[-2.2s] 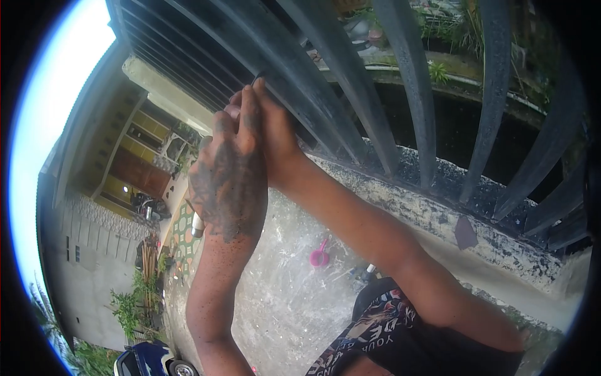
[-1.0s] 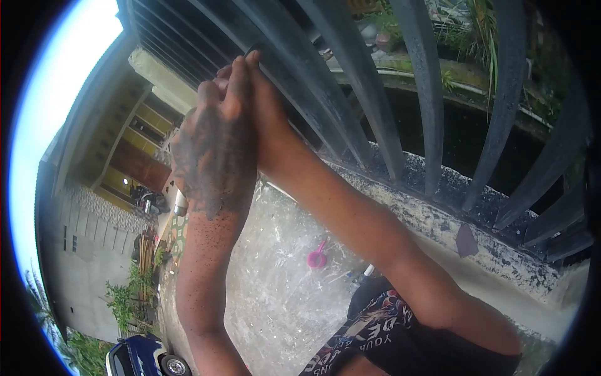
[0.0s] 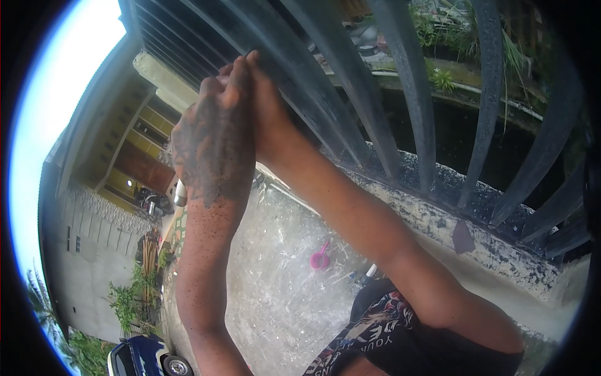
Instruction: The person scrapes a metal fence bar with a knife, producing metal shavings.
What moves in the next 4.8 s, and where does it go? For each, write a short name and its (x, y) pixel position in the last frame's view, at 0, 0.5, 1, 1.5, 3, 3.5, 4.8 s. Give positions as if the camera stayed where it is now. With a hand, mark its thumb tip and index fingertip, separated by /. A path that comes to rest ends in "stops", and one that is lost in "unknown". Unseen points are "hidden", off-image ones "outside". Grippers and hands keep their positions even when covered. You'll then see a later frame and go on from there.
white-handled knife: (180, 193) (187, 193) (186, 194) (202, 204) (193, 200) (211, 203) (281, 224)
left hand: (229, 97)/(239, 65) (232, 99)/(240, 66) (234, 102)/(244, 65) (244, 118)/(256, 77) (242, 112)/(252, 76) (254, 121)/(265, 85) (287, 228)/(286, 220)
right hand: (263, 49)/(222, 71) (257, 49)/(219, 69) (266, 54)/(227, 77) (270, 69)/(238, 87) (265, 57)/(229, 78) (280, 71)/(245, 92) (299, 248)/(299, 232)

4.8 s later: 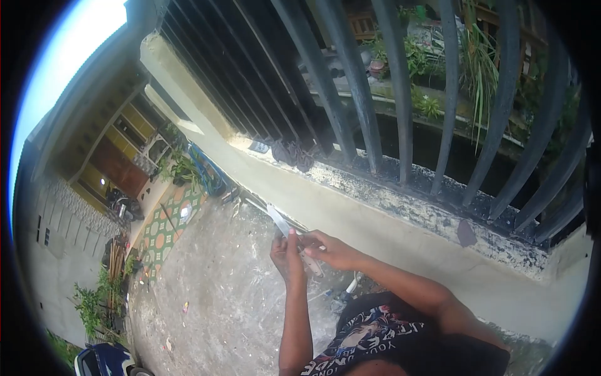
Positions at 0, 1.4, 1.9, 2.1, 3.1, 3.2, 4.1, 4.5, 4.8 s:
white-handled knife: (285, 228) (333, 248) (357, 258) (349, 257) (375, 224) (382, 214) (371, 158) (380, 156) (360, 147)
left hand: (292, 232)/(289, 225) (275, 244)/(281, 249) (306, 224)/(312, 223) (291, 206)/(295, 205) (312, 140)/(310, 118) (320, 123)/(311, 97) (341, 76)/(377, 74) (351, 87)/(374, 82) (293, 108)/(292, 80)
right hand: (305, 252)/(302, 237) (341, 263)/(342, 254) (349, 278)/(358, 273) (340, 275)/(350, 272) (364, 251)/(375, 234) (372, 245)/(387, 223) (367, 200)/(382, 163) (372, 200)/(388, 167) (359, 191)/(371, 157)

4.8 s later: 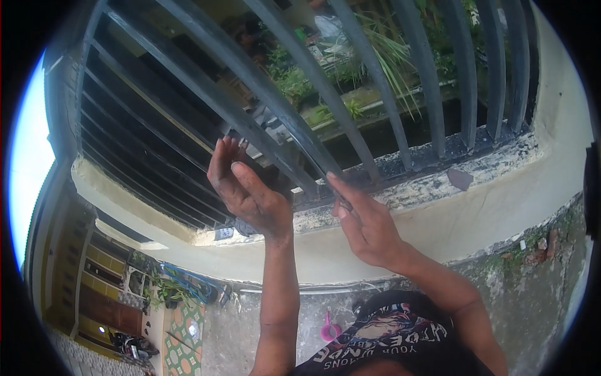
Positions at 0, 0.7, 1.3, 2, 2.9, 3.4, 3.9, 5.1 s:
white-handled knife: (317, 169) (287, 152) (276, 146) (279, 152) (282, 154) (285, 158) (269, 139) (261, 136)
left hand: (233, 166)/(218, 140) (264, 134)/(279, 127) (261, 141)/(282, 134) (268, 142)/(284, 134) (275, 138)/(284, 132) (273, 140)/(284, 132) (267, 139)/(282, 132) (261, 140)/(280, 133)
right hand: (342, 211)/(334, 170) (308, 189)/(294, 154) (303, 189)/(288, 155) (307, 188)/(293, 159) (311, 190)/(298, 160) (313, 191)/(299, 161) (302, 182)/(288, 150) (297, 177)/(286, 141)

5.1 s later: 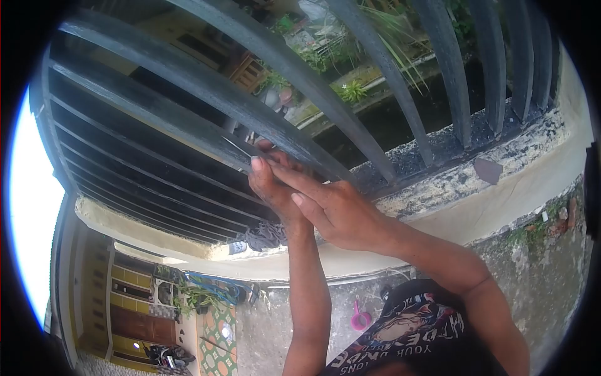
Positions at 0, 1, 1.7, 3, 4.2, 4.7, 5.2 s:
white-handled knife: (246, 153) (243, 141) (244, 151) (249, 158) (273, 164) (263, 166) (272, 176)
left hand: (247, 159)/(271, 142) (219, 134)/(238, 116) (224, 137)/(234, 117) (230, 141)/(238, 123) (217, 159)/(250, 123) (197, 187)/(240, 123) (196, 192)/(234, 128)
right hand: (297, 196)/(275, 156) (286, 190)/(264, 153) (283, 195)/(256, 155) (291, 196)/(267, 154) (295, 197)/(276, 155) (293, 200)/(276, 155) (303, 218)/(287, 170)

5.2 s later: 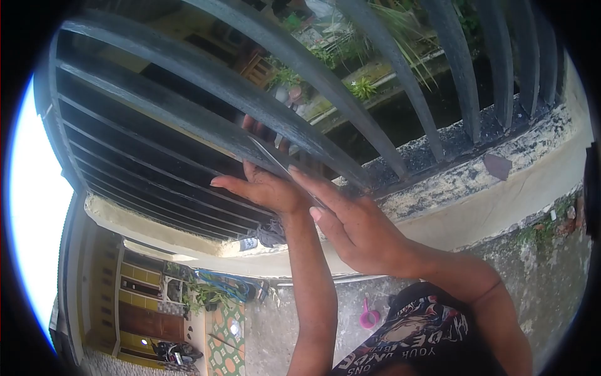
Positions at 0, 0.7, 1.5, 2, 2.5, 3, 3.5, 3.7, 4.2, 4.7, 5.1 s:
white-handled knife: (285, 171) (287, 184) (296, 179) (294, 165) (296, 178) (305, 177) (275, 163) (234, 148) (192, 133) (139, 115) (104, 89)
left hand: (208, 187)/(245, 124) (213, 192)/(258, 122) (215, 186)/(261, 120) (215, 187)/(261, 122) (217, 190)/(262, 122) (218, 191)/(263, 118) (224, 184)/(257, 121) (233, 161)/(268, 126) (243, 155)/(275, 137) (249, 150)/(283, 138) (247, 152)/(283, 138)
right hand: (315, 213)/(299, 165) (329, 224)/(305, 190) (331, 210)/(310, 176) (323, 203)/(305, 171) (331, 217)/(311, 179) (329, 216)/(318, 179) (306, 205)/(288, 157) (270, 194)/(249, 141) (219, 175)/(205, 116) (143, 146)/(151, 97) (118, 109)/(113, 74)

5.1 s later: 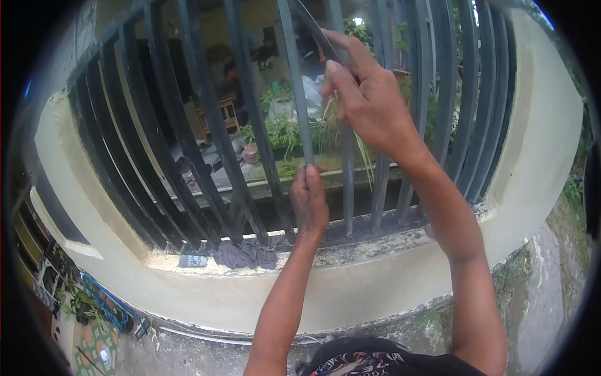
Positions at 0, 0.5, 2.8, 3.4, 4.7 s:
white-handled knife: (322, 42) (353, 26) hidden hidden hidden
right hand: (331, 68)/(325, 41) (362, 45)/(340, 31) unknown

